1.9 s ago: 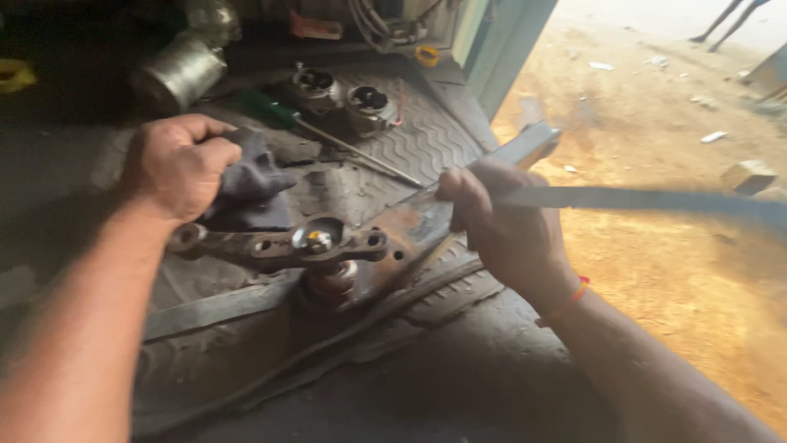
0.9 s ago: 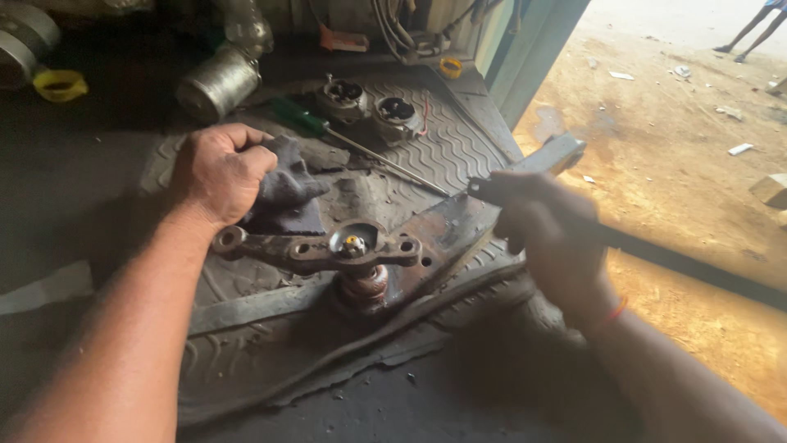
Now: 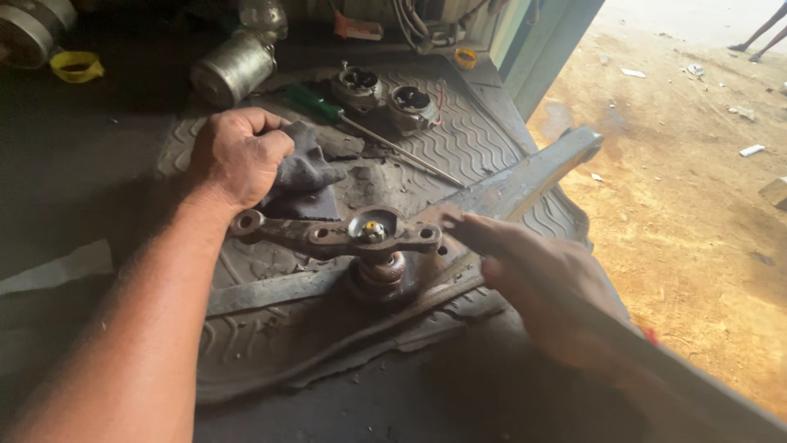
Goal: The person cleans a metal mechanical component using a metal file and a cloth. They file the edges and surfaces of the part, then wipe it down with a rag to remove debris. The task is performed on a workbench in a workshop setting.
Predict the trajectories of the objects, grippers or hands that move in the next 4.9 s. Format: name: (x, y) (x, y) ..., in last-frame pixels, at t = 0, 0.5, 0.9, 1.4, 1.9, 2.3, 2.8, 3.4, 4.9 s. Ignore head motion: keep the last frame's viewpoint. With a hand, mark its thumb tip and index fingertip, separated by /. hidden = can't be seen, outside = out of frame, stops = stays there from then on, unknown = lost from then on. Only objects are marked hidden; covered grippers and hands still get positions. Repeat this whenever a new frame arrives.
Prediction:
flat metal file blade: (621, 338) (562, 395) (552, 407) (551, 395) (715, 261) (616, 361) (494, 328) (550, 398) (516, 335)
right hand: (490, 268)/(466, 218) (474, 340)/(454, 269) (467, 350)/(440, 284) (475, 332)/(439, 267) (627, 213)/(615, 186) (561, 237)/(560, 183) (494, 342)/(455, 259) (481, 285)/(438, 246) (516, 339)/(482, 292)

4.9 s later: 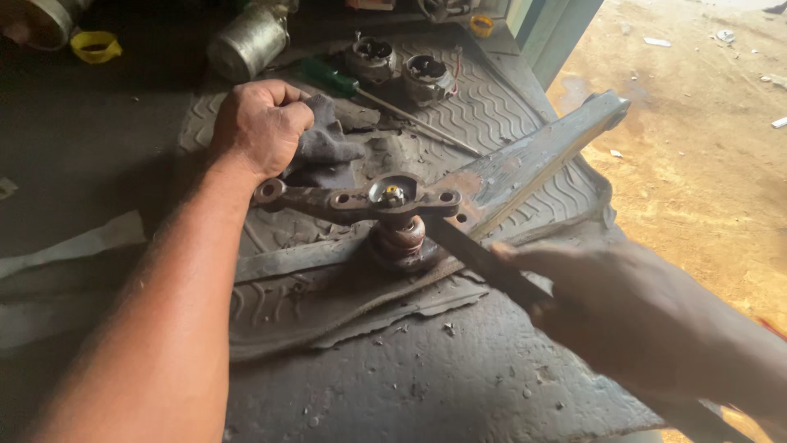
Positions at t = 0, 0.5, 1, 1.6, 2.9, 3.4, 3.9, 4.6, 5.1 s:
flat metal file blade: (531, 298) (499, 255) (520, 221) (691, 316) (708, 325) (661, 274) (646, 293) (691, 307) (692, 292)
dark grey rag: (322, 141) (323, 142) (322, 139) (324, 139) (404, 155) (393, 145) (387, 145) (383, 142) (391, 145)
rusty control arm with ball joint: (464, 202) (464, 202) (464, 202) (464, 202) (464, 202) (468, 178) (464, 191) (462, 187) (470, 186)
left hand: (304, 117)/(306, 119) (305, 115)/(308, 112) (306, 112)/(309, 108) (306, 109)/(309, 106) (382, 127)/(386, 126) (366, 118)/(366, 118) (361, 117)/(359, 117) (358, 116)/(356, 121) (369, 121)/(367, 128)
right hand: (531, 301)/(496, 258) (497, 280)/(502, 204) (546, 239)/(527, 217) (488, 230)/(464, 199) (477, 239)/(448, 209) (468, 207)/(452, 207) (465, 235)/(435, 215) (470, 229)/(440, 203) (486, 236)/(452, 205)

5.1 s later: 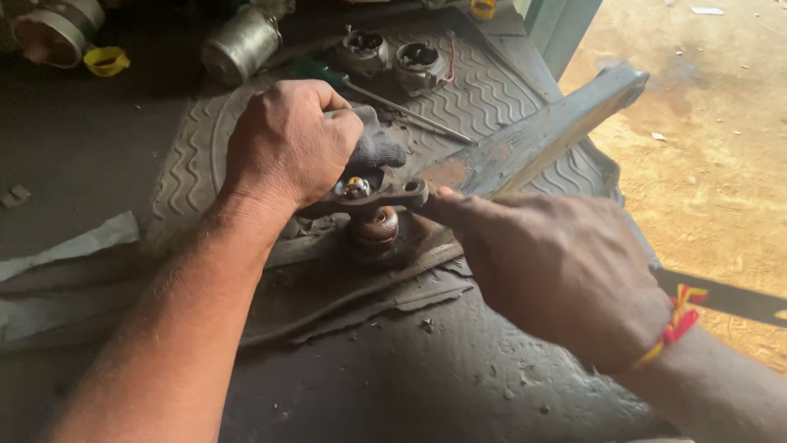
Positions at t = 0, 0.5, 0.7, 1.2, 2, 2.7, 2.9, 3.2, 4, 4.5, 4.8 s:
flat metal file blade: (689, 289) (685, 279) (673, 282) (660, 273) (639, 264) (696, 276) (653, 278) (657, 291) (687, 288) (559, 123) (503, 282)
rusty control arm with ball joint: (443, 182) (435, 180) (437, 178) (437, 178) (434, 169) (433, 190) (429, 170) (432, 182) (436, 176) (437, 187) (435, 188)
left hand: (346, 120)/(348, 127) (339, 114)/(343, 122) (342, 108)/(344, 116) (349, 119)/(350, 125) (337, 111)/(342, 119) (334, 114)/(334, 119) (333, 113)/(336, 118) (334, 113)/(337, 118) (334, 118)/(337, 122) stops
right hand: (467, 233)/(432, 202) (470, 228)/(435, 208) (473, 225)/(435, 200) (468, 216)/(443, 192) (428, 205)/(411, 192) (484, 186)/(452, 165) (457, 195)/(430, 169) (467, 206)/(433, 187) (469, 204)/(434, 189) (536, 160)/(535, 132) (482, 278)/(456, 236)

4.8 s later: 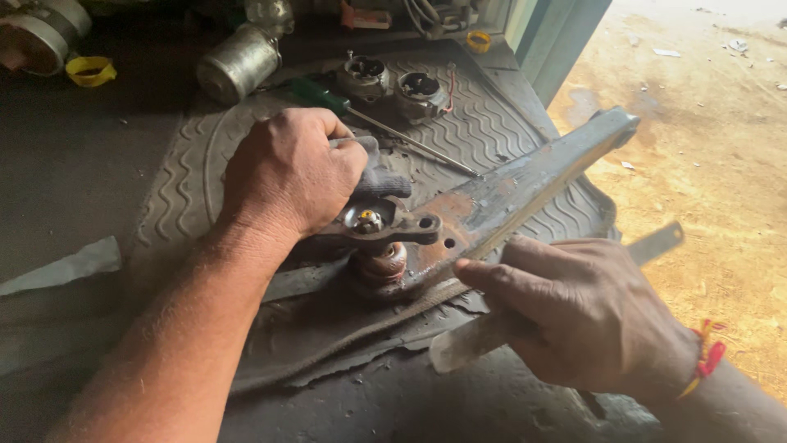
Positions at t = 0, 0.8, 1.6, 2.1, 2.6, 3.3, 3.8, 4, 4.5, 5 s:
flat metal file blade: (516, 322) (656, 295) (702, 281) (666, 280) (665, 273) (639, 268) (656, 265) (681, 271) (670, 257) (675, 266)
right hand: (493, 317)/(467, 273) (491, 301)/(453, 246) (500, 256)/(497, 234) (495, 282)/(470, 253) (478, 271)/(484, 253) (475, 297)/(465, 271) (492, 298)/(466, 280) (497, 279)/(474, 256) (476, 267)/(460, 254) (464, 264)/(449, 256)

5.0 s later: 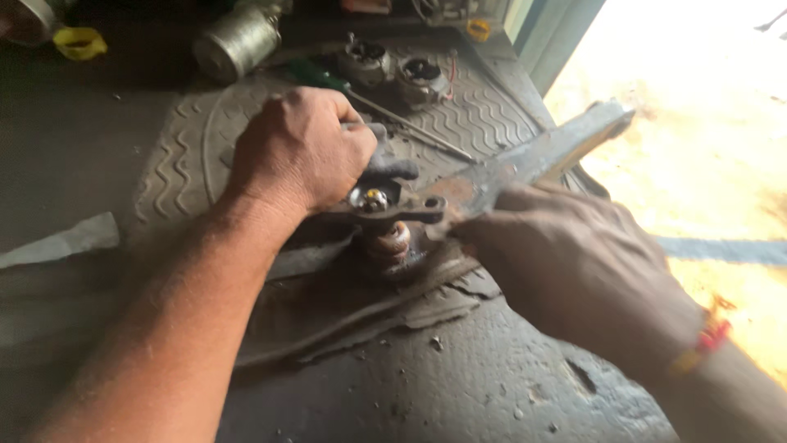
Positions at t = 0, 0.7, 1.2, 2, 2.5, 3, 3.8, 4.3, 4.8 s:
flat metal file blade: (674, 247) (666, 242) (673, 258) (652, 246) (666, 262) (662, 258) (630, 288) (632, 303) (626, 303)
right hand: (470, 247)/(455, 240) (474, 246)/(467, 239) (465, 253)/(455, 247) (457, 254)/(443, 246) (452, 264)/(437, 250) (464, 252)/(456, 252) (449, 224)/(450, 227) (450, 240)/(436, 222) (452, 234)/(449, 235)

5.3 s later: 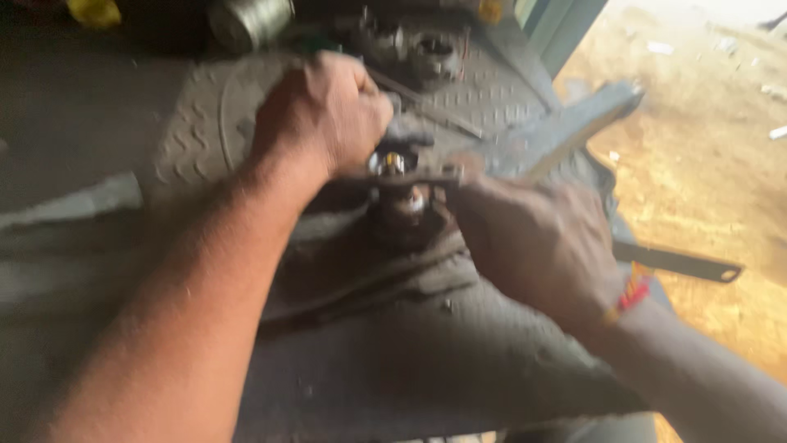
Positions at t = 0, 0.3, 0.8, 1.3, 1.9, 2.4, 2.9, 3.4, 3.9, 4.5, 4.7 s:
flat metal file blade: (630, 253) (624, 267) (632, 259) (631, 244) (626, 261) (630, 252) (628, 211) (533, 127) (544, 139) (587, 198) (594, 198)
dark grey rag: (403, 129) (403, 144) (405, 131) (410, 130) (403, 127) (400, 125) (363, 86) (330, 70) (353, 77) (440, 187) (440, 165)
rusty control arm with ball joint: (465, 167) (464, 180) (465, 170) (468, 164) (463, 171) (462, 166) (452, 189) stops
left hand: (375, 105)/(374, 113) (378, 106)/(374, 111) (374, 107)/(374, 116) (382, 111)/(378, 116) (377, 102)/(373, 103) (371, 100)/(369, 106) (326, 44)/(329, 42) (290, 34)/(290, 37) (325, 33)/(326, 26) (440, 61)/(419, 6) (439, 95)/(422, 80)
right hand: (458, 204)/(450, 196) (456, 210)/(441, 204) (462, 204)/(465, 208) (471, 199)/(474, 203) (460, 199)/(454, 196) (457, 192)/(454, 192) (484, 141)/(476, 112) (514, 139)/(527, 110) (503, 146)/(536, 91) (466, 211)/(450, 208) (443, 215)/(441, 198)

